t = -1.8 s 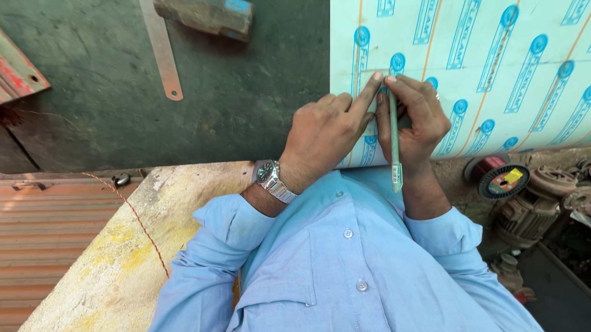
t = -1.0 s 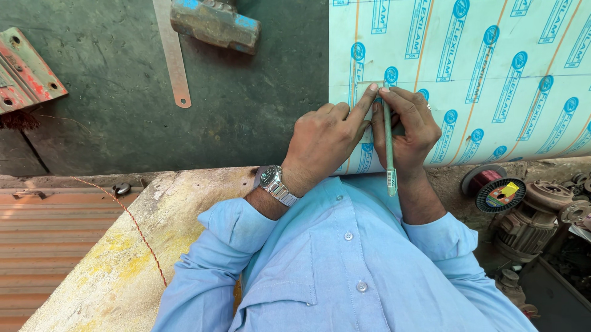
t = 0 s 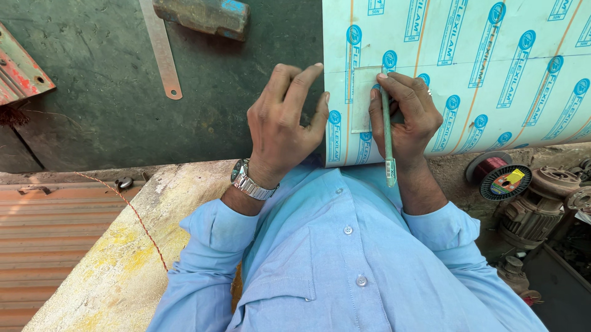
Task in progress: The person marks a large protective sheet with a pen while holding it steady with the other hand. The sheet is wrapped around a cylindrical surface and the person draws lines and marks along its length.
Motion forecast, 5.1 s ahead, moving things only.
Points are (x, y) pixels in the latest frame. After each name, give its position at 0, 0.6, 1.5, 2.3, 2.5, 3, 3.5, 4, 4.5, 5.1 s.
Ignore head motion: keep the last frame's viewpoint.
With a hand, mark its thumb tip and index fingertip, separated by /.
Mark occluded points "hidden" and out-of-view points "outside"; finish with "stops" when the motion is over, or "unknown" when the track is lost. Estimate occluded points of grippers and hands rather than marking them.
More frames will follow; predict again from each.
light green pen: (388, 131) (387, 130) (387, 129) (388, 127) (388, 127) (388, 127) (390, 125) (391, 125) (472, 113) (468, 121)
left hand: (323, 96)/(321, 70) (346, 100)/(334, 102) (363, 105)/(364, 71) (362, 105)/(364, 69) (363, 105)/(364, 68) (364, 105)/(365, 69) (364, 104)/(366, 67) (366, 103)/(368, 66) (367, 101)/(371, 61) (374, 110)/(378, 59)
right hand: (375, 90)/(381, 78) (374, 89)/(381, 77) (374, 86)/(380, 74) (373, 86)/(382, 74) (372, 86)/(381, 74) (373, 85)/(382, 73) (374, 84)/(383, 72) (375, 84)/(384, 72) (441, 84)/(452, 66) (446, 85)/(456, 71)

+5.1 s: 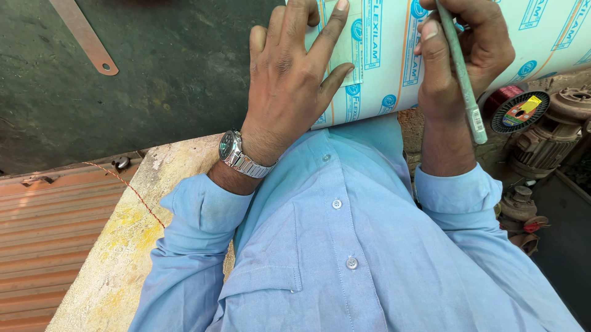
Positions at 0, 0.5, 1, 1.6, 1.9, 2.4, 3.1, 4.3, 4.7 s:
light green pen: (461, 68) (418, 82) (464, 60) (398, 73) (401, 73) (382, 78) (383, 76) (405, 70) (406, 70)
right hand: (431, 24)/(443, 3) (394, 33)/(407, 12) outside (365, 19)/(376, 14) (365, 21)/(379, 22) (351, 17)/(358, 8) (352, 15)/(360, 6) (368, 15)/(379, 11) (368, 17)/(379, 16)

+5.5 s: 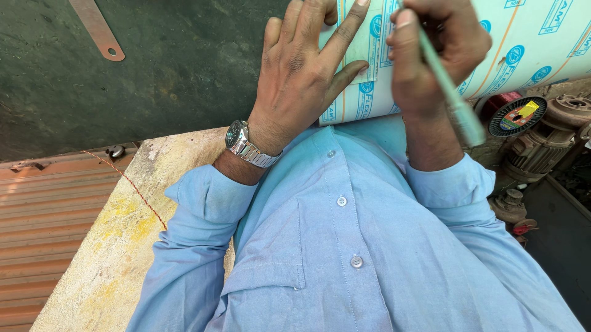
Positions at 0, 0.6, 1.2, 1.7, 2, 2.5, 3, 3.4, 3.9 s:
light green pen: (441, 74) (459, 76) (475, 74) (452, 81) (417, 77) (430, 72) (418, 77) stops
right hand: (411, 13)/(411, 9) (429, 15)/(427, 16) (438, 14)/(434, 14) (428, 27)/(444, 12) (392, 20)/(405, 17) (398, 14)/(412, 13) (392, 14)/(402, 14) stops

